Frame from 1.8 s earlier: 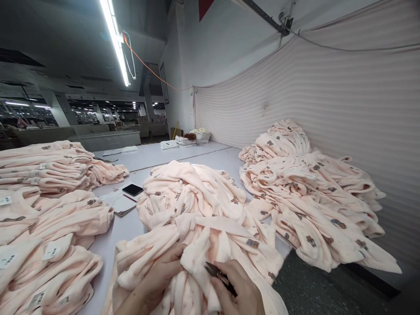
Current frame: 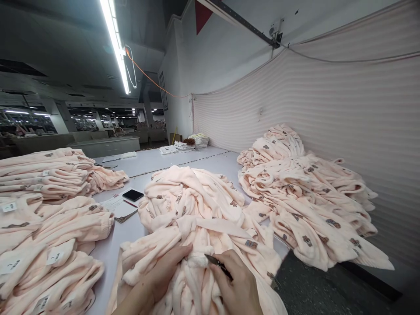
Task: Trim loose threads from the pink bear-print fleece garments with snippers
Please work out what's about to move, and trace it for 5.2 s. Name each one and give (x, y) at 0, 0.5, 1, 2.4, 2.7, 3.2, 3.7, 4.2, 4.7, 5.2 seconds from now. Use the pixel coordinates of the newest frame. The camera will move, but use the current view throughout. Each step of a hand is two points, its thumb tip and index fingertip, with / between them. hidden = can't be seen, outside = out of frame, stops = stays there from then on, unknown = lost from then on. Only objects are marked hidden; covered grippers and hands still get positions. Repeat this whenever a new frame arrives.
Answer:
black thread snippers: (219, 264) (241, 274) (265, 285) (243, 282) (238, 294) (229, 268) (234, 281) (233, 275) (225, 279) outside
pink bear-print fleece garment: (196, 261) (195, 268) (197, 277) (177, 214) stops
pink bear-print fleece garment: hidden hidden hidden (215, 261) (214, 263) (213, 262) (212, 261) (211, 261) (213, 261) (225, 268)
left hand: (192, 244)/(202, 250) (183, 240)/(183, 247) (177, 239)/(171, 246) outside/(218, 309) outside (203, 278)/(205, 273) (200, 276)/(205, 270) (203, 279)/(205, 270) (204, 276)/(208, 268) (217, 250)/(217, 242)
right hand: (217, 267)/(212, 261) (247, 268)/(243, 274) (267, 289)/(259, 298) (242, 284)/(235, 285) (232, 299)/(224, 291) (232, 270)/(231, 273) (227, 279)/(219, 275) (223, 273)/(216, 274) (231, 284)/(219, 268) outside/(220, 306)

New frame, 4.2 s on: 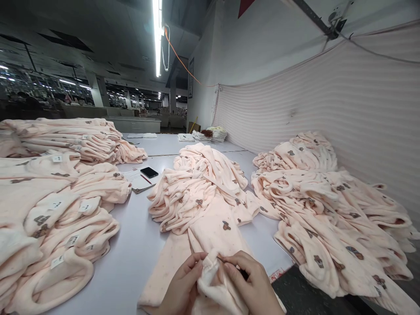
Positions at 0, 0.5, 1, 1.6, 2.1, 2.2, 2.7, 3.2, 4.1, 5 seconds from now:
black thread snippers: (235, 269) (226, 270) outside (237, 278) (233, 278) (240, 276) (233, 278) (225, 285) (238, 267) (242, 258)
pink bear-print fleece garment: (215, 249) (216, 249) (229, 260) (216, 253) (216, 247) (218, 248) (221, 248) (219, 249) (220, 248) (228, 253)
left hand: (205, 262)/(208, 256) (207, 261)/(210, 255) (224, 241)/(223, 234) (209, 280)/(209, 284) (215, 282)/(212, 282) (215, 283)/(214, 287) (212, 278)/(213, 277) (210, 283)/(214, 277) (212, 254)/(226, 250) (224, 248)/(234, 247)
right hand: (225, 263)/(218, 262) (231, 275)/(222, 258) outside/(216, 291) (233, 279)/(227, 277) (235, 282)/(224, 277) (240, 277)/(231, 273) (233, 278)/(225, 272) (232, 288)/(223, 274) (235, 270)/(230, 255) (241, 258)/(234, 252)

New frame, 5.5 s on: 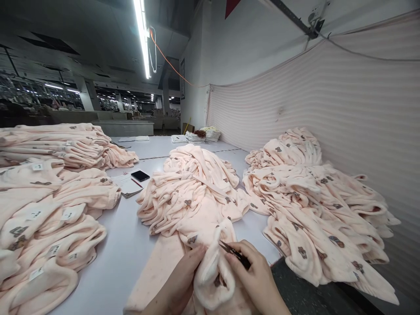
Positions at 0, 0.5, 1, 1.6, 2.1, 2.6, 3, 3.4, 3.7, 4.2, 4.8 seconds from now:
black thread snippers: (236, 255) (265, 258) (244, 280) (238, 281) (239, 272) (236, 270) (235, 274) (213, 306) (224, 297) (231, 279) (224, 281)
pink bear-print fleece garment: (214, 249) (222, 243) (219, 245) (218, 248) (218, 246) (217, 245) (219, 247) (223, 252) (220, 251) (215, 249) (213, 248)
left hand: (209, 244)/(221, 248) (226, 221)/(227, 221) (225, 285)/(221, 279) (215, 285)/(216, 280) (215, 261)/(225, 270) (215, 264)/(228, 264) (223, 270)/(232, 263) (212, 241)/(215, 231) (189, 284)/(189, 280) (212, 290)/(213, 288) (205, 280)/(209, 281)
right hand: (226, 254)/(222, 247) (247, 257)/(251, 275) (234, 282)/(234, 287) (236, 287)/(230, 274) (232, 270)/(232, 268) (235, 270)/(228, 260) (236, 276)/(229, 268) (222, 314)/(213, 295) (222, 310)/(214, 294) (224, 284)/(220, 281) (220, 282)/(214, 271)

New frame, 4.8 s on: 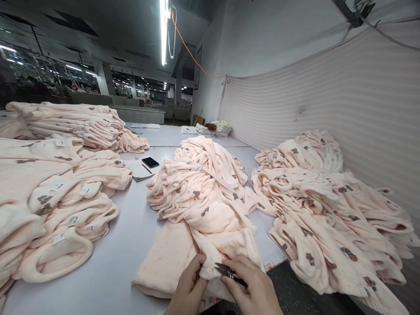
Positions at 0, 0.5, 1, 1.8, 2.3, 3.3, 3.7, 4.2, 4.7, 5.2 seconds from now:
black thread snippers: (230, 274) (226, 273) (233, 269) (232, 256) (229, 260) (225, 256) (233, 233) (239, 222) (224, 233) (229, 245)
pink bear-print fleece garment: (222, 241) (220, 240) (220, 239) (220, 236) (221, 235) (229, 231) (225, 225) (224, 220) (222, 216) (221, 222)
left hand: (213, 271)/(216, 272) (211, 271)/(216, 266) (211, 269)/(215, 254) (207, 244)/(222, 243) (208, 242)/(224, 240) (203, 212)/(204, 208) (224, 252)/(222, 250) (213, 226)/(212, 223) (219, 241)/(213, 232) (204, 243)/(205, 242)
right hand: (227, 274)/(221, 263) (227, 276)/(221, 260) (237, 268)/(228, 258) (225, 256)/(221, 248) (229, 260)/(223, 251) (220, 255)/(218, 252) (227, 230)/(225, 236) (231, 219)/(229, 216) (222, 234)/(215, 225) (236, 248)/(228, 243)

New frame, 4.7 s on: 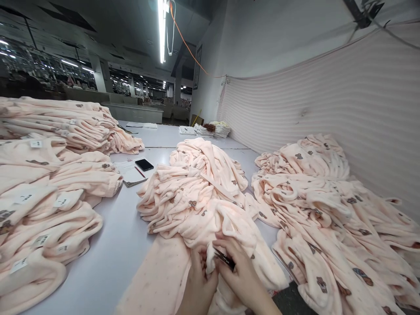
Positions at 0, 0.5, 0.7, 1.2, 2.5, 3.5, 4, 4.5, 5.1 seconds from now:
black thread snippers: (224, 258) (229, 270) (226, 275) (224, 281) (229, 264) (212, 305) (236, 269) (221, 278) (223, 274)
pink bear-print fleece garment: (222, 234) (220, 241) (220, 242) (220, 244) (221, 239) (227, 246) (222, 241) (220, 240) (219, 241)
left hand: (217, 266)/(211, 253) (200, 269)/(201, 268) (200, 272)/(201, 270) (201, 279)/(198, 278) (210, 246)/(225, 249) (218, 245)/(215, 248) (219, 284)/(220, 271) (200, 273)/(201, 270) (207, 280)/(207, 272)
right hand: (222, 258)/(213, 248) (238, 275)/(228, 267) (224, 281)/(219, 269) (222, 278)/(219, 276) (225, 261)/(221, 256) outside/(211, 303) (227, 266)/(223, 266) (220, 281)/(215, 271) (222, 280)/(212, 273)

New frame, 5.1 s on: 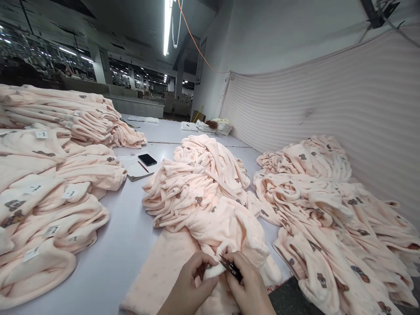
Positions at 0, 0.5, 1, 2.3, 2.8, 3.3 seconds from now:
black thread snippers: (231, 268) (240, 265) (234, 257) (246, 239) (241, 264) (234, 268)
right hand: (230, 273)/(220, 266) (229, 260)/(226, 264) (235, 260)/(234, 263) (235, 237)/(237, 242) (234, 266)/(231, 257) (229, 265)/(224, 264)

